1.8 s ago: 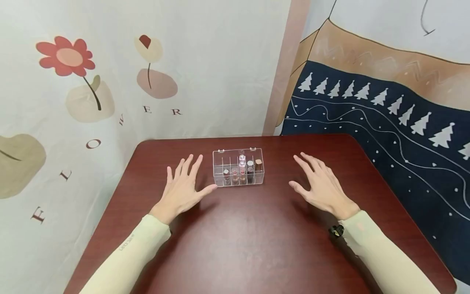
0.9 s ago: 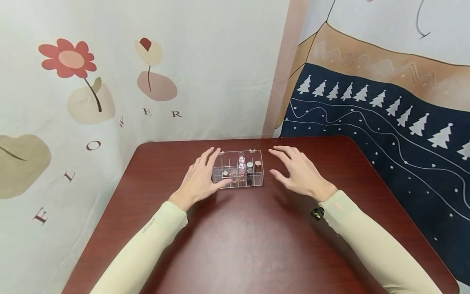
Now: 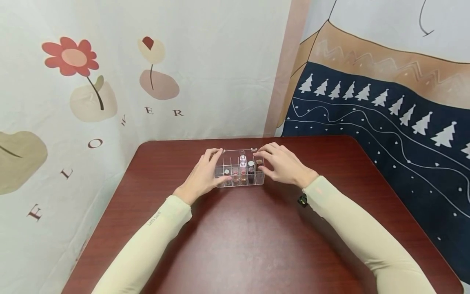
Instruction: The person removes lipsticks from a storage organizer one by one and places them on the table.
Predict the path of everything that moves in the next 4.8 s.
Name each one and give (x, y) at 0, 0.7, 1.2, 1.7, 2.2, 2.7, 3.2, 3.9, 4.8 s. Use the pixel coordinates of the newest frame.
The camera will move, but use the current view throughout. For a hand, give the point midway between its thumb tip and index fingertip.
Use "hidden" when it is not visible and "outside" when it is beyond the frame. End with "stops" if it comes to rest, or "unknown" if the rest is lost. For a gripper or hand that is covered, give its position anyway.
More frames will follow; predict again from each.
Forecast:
brown lipstick with rose-gold top: (259, 166) (259, 166) (259, 166) (259, 166) (260, 167) (259, 166) (260, 165) (260, 164) (267, 149)
right hand: (251, 161) (249, 163) (250, 163) (251, 164) (251, 164) (251, 164) (252, 165) (251, 160) (261, 144)

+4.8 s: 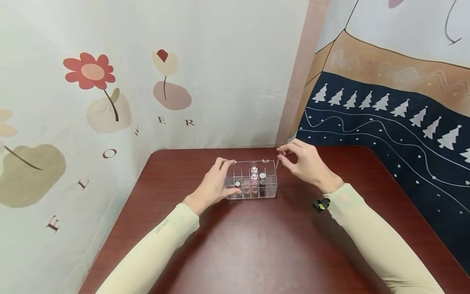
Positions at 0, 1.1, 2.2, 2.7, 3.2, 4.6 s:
brown lipstick with rose-gold top: (279, 161) (299, 171) stops
right hand: (272, 155) (293, 165) (294, 169) (292, 168) (283, 167) (258, 175)

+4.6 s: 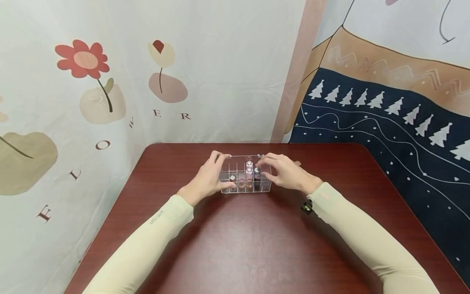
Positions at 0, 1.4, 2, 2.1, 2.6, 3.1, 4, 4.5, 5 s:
clear lipstick with silver cap: (257, 174) (258, 174) (258, 173) (258, 172) (259, 170) (264, 165) (281, 162) (290, 167) (298, 171)
right hand: (254, 170) (251, 173) (251, 170) (252, 170) (254, 166) (259, 161) (278, 157) (286, 162) (294, 167)

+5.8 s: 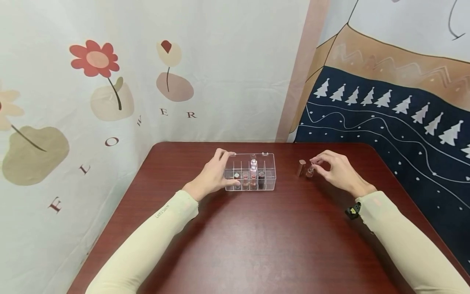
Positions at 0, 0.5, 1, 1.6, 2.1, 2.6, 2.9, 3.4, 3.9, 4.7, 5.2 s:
right hand: (307, 165) (306, 165) (305, 164) (305, 165) (303, 163) (300, 161) (295, 161) (289, 162) (281, 166) (265, 172) (258, 175)

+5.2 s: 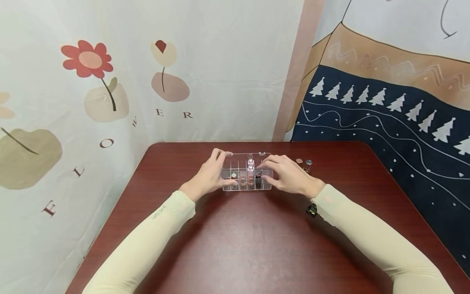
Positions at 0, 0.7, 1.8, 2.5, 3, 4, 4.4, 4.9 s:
black lipstick: (258, 182) (258, 182) (258, 181) (258, 179) (260, 175) (274, 167) (281, 165) (287, 166)
right hand: (254, 174) (254, 175) (251, 175) (253, 172) (254, 169) (272, 158) (279, 158) (284, 161)

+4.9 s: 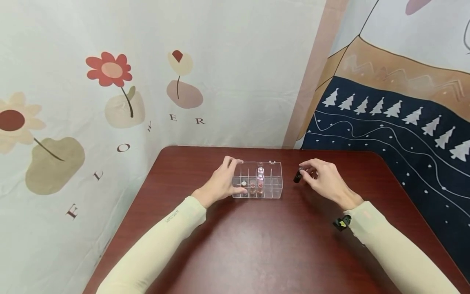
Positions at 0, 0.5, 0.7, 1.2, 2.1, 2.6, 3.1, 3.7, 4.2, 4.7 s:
right hand: (295, 170) (294, 172) (294, 172) (294, 174) (293, 173) (290, 171) (278, 172) (264, 173) (258, 172) (255, 172)

